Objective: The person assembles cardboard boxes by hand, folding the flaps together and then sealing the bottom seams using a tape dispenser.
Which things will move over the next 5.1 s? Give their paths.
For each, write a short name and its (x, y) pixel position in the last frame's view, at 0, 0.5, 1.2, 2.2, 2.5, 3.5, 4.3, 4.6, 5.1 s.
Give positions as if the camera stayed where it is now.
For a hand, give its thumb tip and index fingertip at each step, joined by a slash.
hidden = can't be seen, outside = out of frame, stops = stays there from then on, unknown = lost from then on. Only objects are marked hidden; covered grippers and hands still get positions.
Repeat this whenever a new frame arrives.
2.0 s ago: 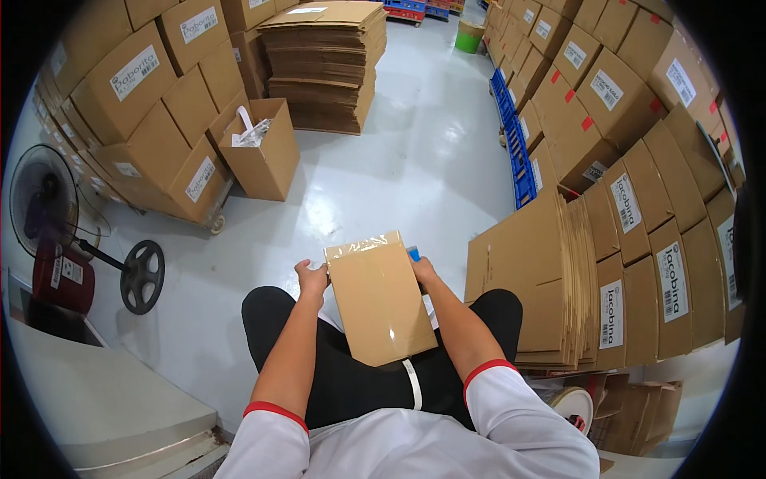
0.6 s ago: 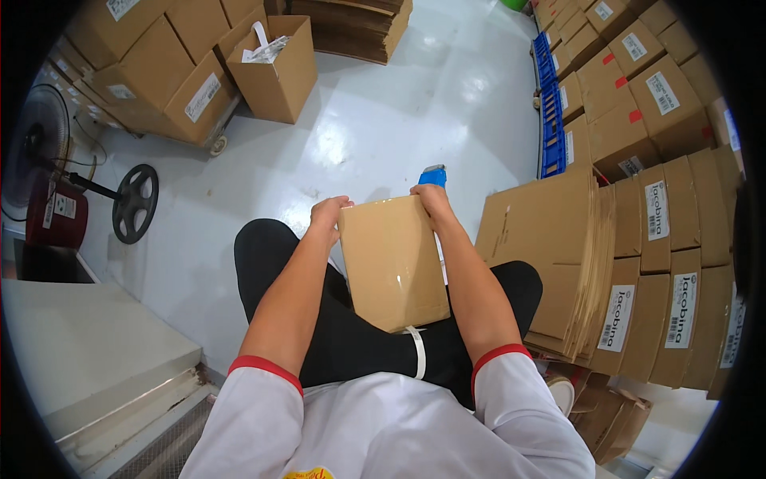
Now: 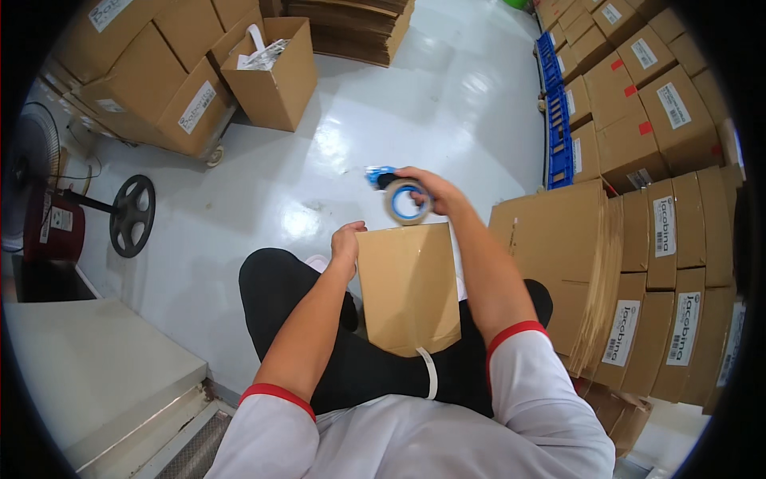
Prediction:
brown cardboard box: (408, 287) (410, 292) (447, 280) (458, 246) (412, 212) (172, 348) (152, 333) stops
blue tape dispenser: (401, 194) (407, 208) (476, 184) (483, 196) (476, 186) (478, 189) (489, 202) (487, 199) (483, 201)
left hand: (356, 228)/(362, 223) (354, 225)/(363, 223) (382, 210)/(372, 195) (389, 216)/(377, 194) (362, 223)/(354, 201) (173, 377)/(172, 375) (162, 360)/(156, 362) stops
right hand: (394, 169)/(397, 180) (409, 232)/(413, 197) (469, 203)/(486, 189) (479, 189)/(480, 200) (473, 179)/(475, 189) (479, 175)/(479, 184) (484, 194)/(494, 198) (480, 194)/(492, 197) (476, 195)/(484, 201)

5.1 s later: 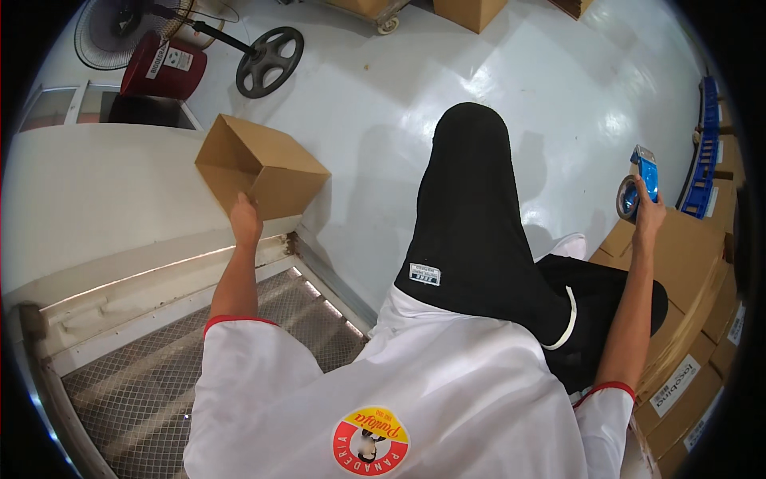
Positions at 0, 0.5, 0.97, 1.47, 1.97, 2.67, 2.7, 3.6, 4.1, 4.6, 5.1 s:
brown cardboard box: (260, 169) (259, 168) (285, 180) (263, 175) stops
blue tape dispenser: (640, 183) (637, 181) (572, 174) (575, 182) (596, 168) (625, 147) (623, 142) (621, 165) (651, 175) (627, 161) (621, 162)
brown cardboard box: (682, 263) (682, 263) (682, 263) (672, 300) (661, 284) (555, 110) (553, 113) (574, 152) (595, 160) (570, 143) (564, 160)
left hand: (256, 198)/(248, 198) (254, 196)/(247, 195) (292, 133)/(270, 117) (665, 301)/(679, 302) (652, 279)/(666, 285) (563, 37)/(555, 38) (558, 43)/(550, 44) (543, 92)/(530, 60) (592, 215)/(600, 181) (576, 183)/(547, 152) (599, 132)/(586, 73)
right hand: (638, 174)/(640, 185) (634, 174)/(638, 184) (568, 199)/(582, 177) (542, 185)/(544, 182) (533, 179)/(537, 171) (615, 152)/(623, 139) (611, 149)/(617, 133) (607, 192)/(612, 165) (629, 179)/(643, 161) (609, 168)/(616, 153) (603, 175)/(607, 156)

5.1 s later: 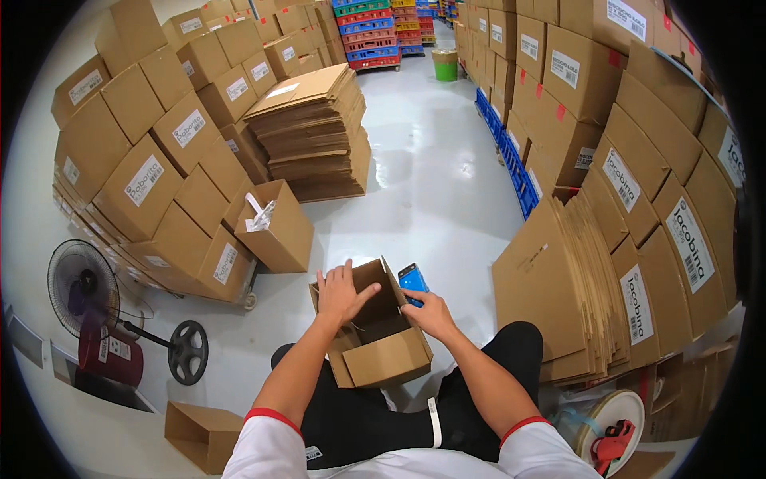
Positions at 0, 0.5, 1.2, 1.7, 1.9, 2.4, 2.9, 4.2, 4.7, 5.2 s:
blue tape dispenser: (413, 284) (412, 300) (421, 304) (428, 303) (426, 304) (424, 303) (459, 295) (411, 228) (437, 244) (447, 269)
left hand: (379, 286)/(346, 258) (394, 346)/(376, 308) (326, 297)/(304, 282) (358, 296)/(342, 286) (360, 297)/(343, 284) (361, 299)/(341, 287) (349, 302)/(325, 305) (412, 325)/(407, 302) (414, 327)/(410, 304) (410, 324)/(403, 302)
right hand: (404, 307)/(405, 290) (404, 302)/(405, 305) (380, 328)/(408, 310) (385, 324)/(413, 310) (383, 326)/(413, 310) (384, 327)/(413, 306) (420, 302)/(450, 289) (407, 212)/(411, 222) (447, 223)/(440, 236) (460, 243)/(450, 263)

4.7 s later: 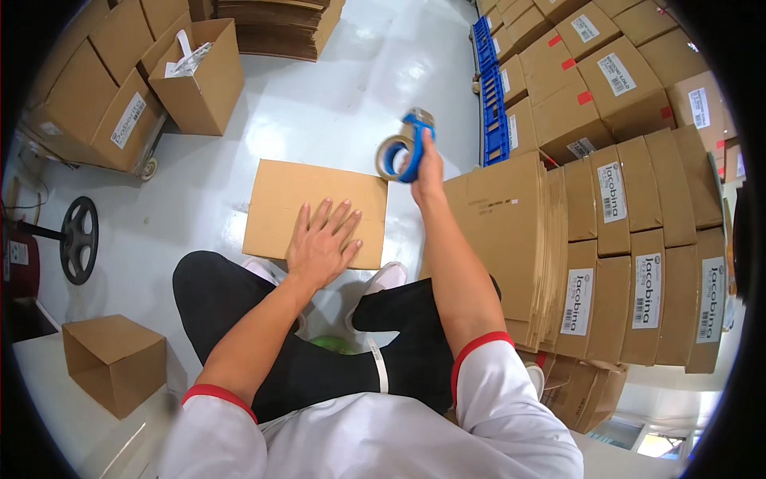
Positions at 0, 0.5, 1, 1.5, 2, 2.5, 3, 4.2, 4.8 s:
blue tape dispenser: (407, 147) (409, 180) (359, 196) (357, 194) (352, 195) (276, 200) (272, 202) (316, 204) (393, 223)
left hand: (358, 241)/(359, 210) (354, 235)/(350, 204) (355, 234)/(344, 209) (313, 183)/(324, 191) (304, 186)/(303, 192) (241, 192)/(243, 200) (244, 205)/(225, 209) (254, 244)/(260, 178) (245, 245)/(259, 175)
right hand: (430, 130)/(413, 140) (436, 158)/(414, 175) (351, 191)/(363, 189) (351, 190)/(365, 191) (338, 190)/(361, 191) (258, 200)/(300, 190) (251, 199)/(292, 191) (297, 201)/(319, 186) (388, 220)/(400, 209)

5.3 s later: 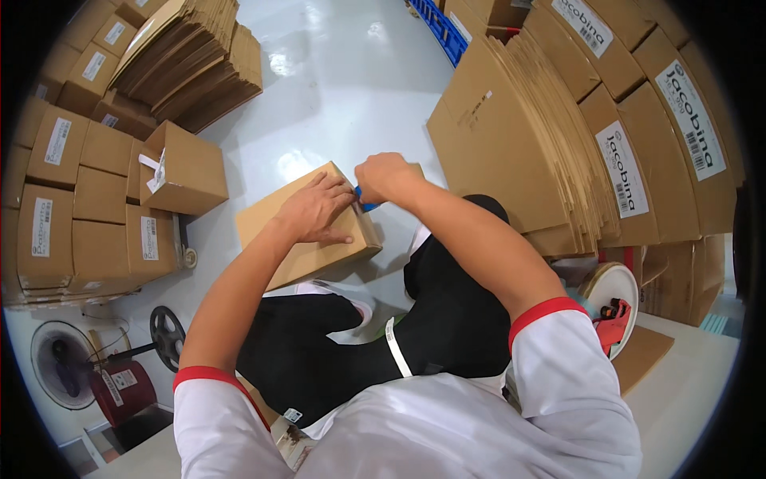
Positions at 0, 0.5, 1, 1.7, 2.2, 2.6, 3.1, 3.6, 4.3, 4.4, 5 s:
blue tape dispenser: (364, 198) (378, 157) (336, 181) (335, 183) (373, 148) (389, 150) (384, 153) (375, 159) (375, 186) (373, 183) (362, 157)
brown cardboard box: (308, 229) (347, 265) (332, 270) (332, 270) (332, 270) (332, 270) (332, 270) (332, 270) (338, 256) stops
left hand: (352, 237)/(352, 195) (341, 196)/(315, 213) (278, 185)/(312, 186) (294, 190)/(306, 195) (248, 223)/(249, 225) (259, 238)/(257, 238) (258, 240)/(256, 239) (261, 240)/(260, 241) (281, 229)/(276, 230) (280, 230)/(276, 231) (274, 225)/(278, 221)
right hand: (370, 199)/(373, 186) (377, 161)/(383, 145) (332, 187)/(319, 167) (331, 187)/(322, 172) (365, 159)/(373, 137) (386, 158)/(391, 132) (382, 161)/(388, 135) (372, 169)/(382, 144) (350, 175)/(365, 195) (348, 178)/(363, 195) (355, 177)/(352, 174)

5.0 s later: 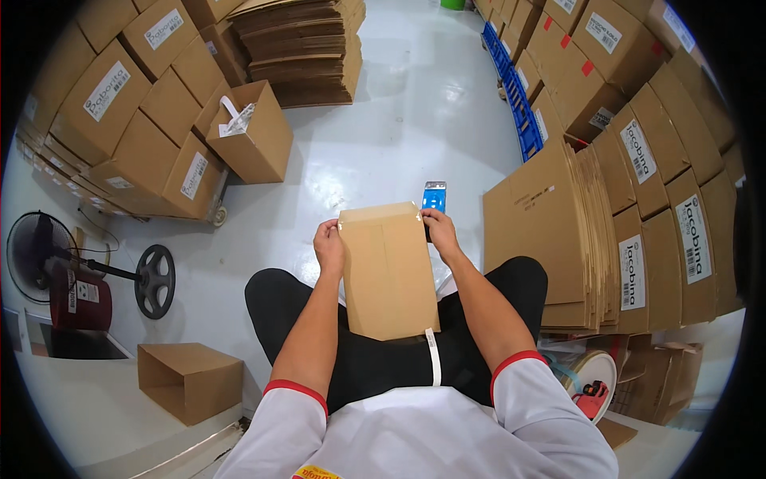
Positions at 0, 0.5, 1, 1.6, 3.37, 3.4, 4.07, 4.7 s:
blue tape dispenser: (433, 200) (429, 198) (425, 199) (429, 191) (461, 162) (460, 161) (445, 193) (440, 198)
brown cardboard box: (388, 271) (391, 273) (386, 276) (391, 282) (382, 246) (383, 249) (394, 279) (396, 280)
left hand: (334, 223)/(337, 222) (360, 224)/(354, 224) (356, 224)/(354, 226) (343, 228)/(346, 232) (382, 219)/(355, 208) (376, 217)/(346, 213) (367, 254)/(343, 257) (373, 247)/(354, 219)
right hand: (421, 214)/(418, 211) (402, 227)/(407, 220) (402, 219)/(408, 220) (424, 181)/(430, 181) (453, 172)/(457, 166) (455, 169)/(457, 165) (443, 184)/(443, 189) (436, 194)/(442, 187)

